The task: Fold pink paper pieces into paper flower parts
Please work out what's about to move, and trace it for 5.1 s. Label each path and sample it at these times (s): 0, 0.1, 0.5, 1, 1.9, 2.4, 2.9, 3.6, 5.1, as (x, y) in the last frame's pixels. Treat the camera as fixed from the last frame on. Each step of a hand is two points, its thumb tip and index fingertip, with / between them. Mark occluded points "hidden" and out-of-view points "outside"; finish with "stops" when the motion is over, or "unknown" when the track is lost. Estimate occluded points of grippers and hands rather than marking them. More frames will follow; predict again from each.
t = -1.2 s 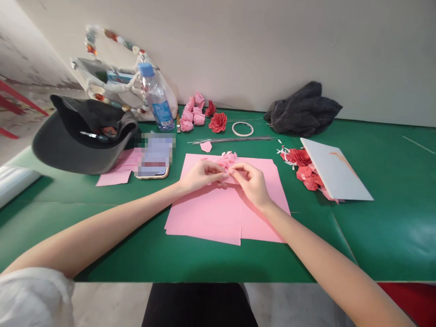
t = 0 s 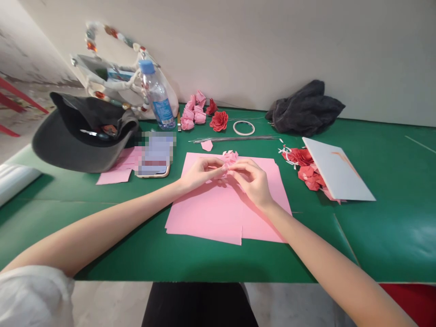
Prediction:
folded pink paper petal piece: (228, 170) (229, 170) (229, 171) (228, 174) (220, 182) (226, 173) (227, 169) (226, 169) (230, 173)
left hand: (230, 169)/(228, 171) (230, 170)/(228, 171) (229, 170)/(228, 172) (229, 170)/(227, 174) (227, 173)/(225, 170) (227, 168)/(225, 164) (227, 168)/(227, 165) (227, 175)/(228, 165) (231, 178)/(231, 178)
right hand: (232, 172)/(230, 171) (232, 173)/(230, 172) (231, 171)/(231, 172) (229, 174)/(230, 176) (227, 183)/(222, 184) (231, 176)/(227, 179) (230, 176)/(236, 174) (229, 176)/(237, 168) (236, 172)/(230, 169)

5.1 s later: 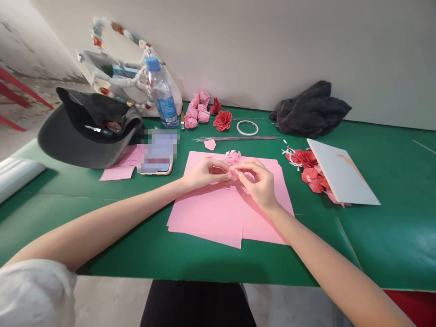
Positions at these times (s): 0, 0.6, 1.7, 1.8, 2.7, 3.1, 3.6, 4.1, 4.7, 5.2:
folded pink paper petal piece: (233, 173) (233, 171) (232, 171) (232, 171) (232, 175) (231, 178) (231, 174) (232, 172) (230, 167) (221, 160)
left hand: (234, 178)/(234, 177) (234, 178)/(235, 177) (232, 174)/(231, 175) (232, 175)/(231, 175) (235, 176)/(231, 179) (234, 174)/(230, 176) (233, 170)/(230, 173) (234, 178)/(231, 172) (231, 170)/(226, 167) (222, 163)/(219, 147)
right hand: (239, 172)/(234, 169) (239, 172)/(234, 174) (240, 176)/(230, 172) (239, 175)/(232, 170) (236, 174)/(236, 176) (234, 176)/(234, 178) (235, 173)/(235, 175) (236, 172)/(238, 177) (233, 174)/(232, 170) (226, 183)/(229, 171)

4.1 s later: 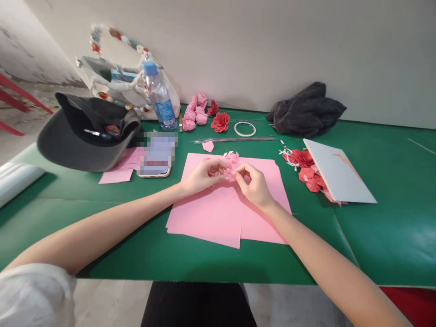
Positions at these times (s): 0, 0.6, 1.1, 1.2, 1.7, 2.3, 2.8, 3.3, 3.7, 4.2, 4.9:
folded pink paper petal piece: (230, 174) (228, 168) (218, 161) (220, 164) (224, 165) (231, 172) (235, 172) (231, 172) (232, 175) stops
left hand: (232, 179)/(229, 174) (228, 171)/(224, 169) (220, 164)/(216, 149) (217, 163)/(216, 148) (220, 164)/(223, 157) (227, 170)/(229, 168) (233, 175)/(231, 174) (231, 174)/(232, 177) (232, 176)/(230, 176) stops
right hand: (233, 173)/(235, 178) (230, 175)/(230, 171) (224, 185)/(227, 172) (225, 183)/(228, 171) (226, 181)/(229, 170) (235, 171)/(234, 171) (236, 170)/(234, 171) (233, 171)/(233, 171) stops

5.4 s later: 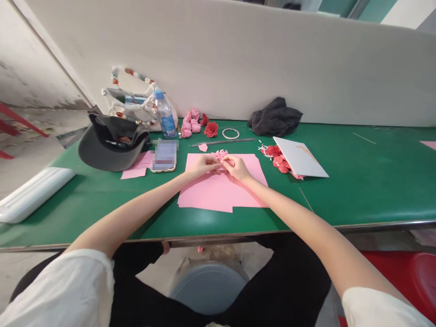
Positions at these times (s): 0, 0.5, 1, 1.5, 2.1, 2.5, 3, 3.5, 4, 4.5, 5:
folded pink paper petal piece: (221, 166) (223, 164) (227, 181) (227, 203) (224, 200) (217, 202) (218, 204) stops
left hand: (223, 166)/(220, 167) (222, 163)/(221, 163) (231, 183)/(228, 184) (229, 206)/(225, 208) (224, 200)/(221, 204) (222, 198)/(220, 199) (222, 200)/(220, 200) (221, 200)/(219, 202) (221, 200)/(219, 202) (221, 198)/(218, 201) (219, 202)/(218, 203)
right hand: (222, 162)/(221, 165) (226, 160)/(224, 163) (227, 175)/(225, 178) (226, 196)/(228, 203) (226, 197)/(230, 193) (224, 204)/(224, 202) (221, 205)/(225, 201) (221, 203)/(223, 201) (221, 203)/(223, 202) (223, 200)/(223, 200) (222, 211)/(221, 212)

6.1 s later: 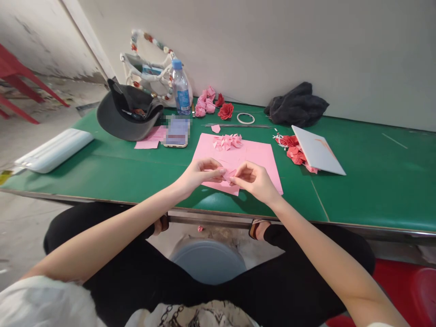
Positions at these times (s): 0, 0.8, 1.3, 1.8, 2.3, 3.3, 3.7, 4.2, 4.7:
folded pink paper petal piece: (228, 177) (230, 176) (233, 183) (233, 185) (232, 185) (234, 185) (234, 185) stops
left hand: (228, 172)/(223, 173) (231, 179)/(228, 183) (236, 187)/(233, 191) (235, 182)/(236, 189) (232, 179)/(235, 188) (234, 184)/(234, 192) (235, 183)/(235, 189) (234, 183)/(234, 190) (233, 178)/(228, 188)
right hand: (230, 180)/(238, 178) (231, 175)/(233, 166) (231, 175)/(232, 174) (234, 178)/(230, 178) (235, 180)/(228, 180) (230, 179)/(231, 179) stops

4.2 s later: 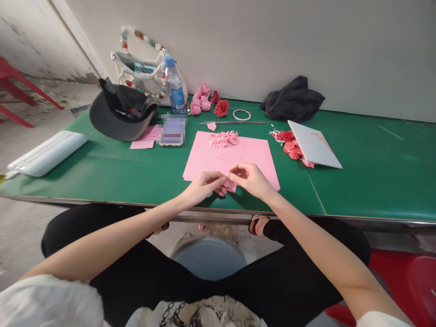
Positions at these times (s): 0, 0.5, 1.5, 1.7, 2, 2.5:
folded pink paper petal piece: (229, 182) (226, 182) (223, 183) (225, 183) (227, 182) (229, 148)
left hand: (230, 179)/(230, 187) (229, 175)/(224, 185) (231, 188)/(228, 190) (231, 189)/(226, 192) (230, 185)/(227, 187) (225, 174)/(222, 171)
right hand: (225, 176)/(226, 177) (226, 173)/(229, 177) (225, 180)/(227, 185) (224, 181)/(224, 184) (223, 179)/(222, 177) (230, 164)/(226, 153)

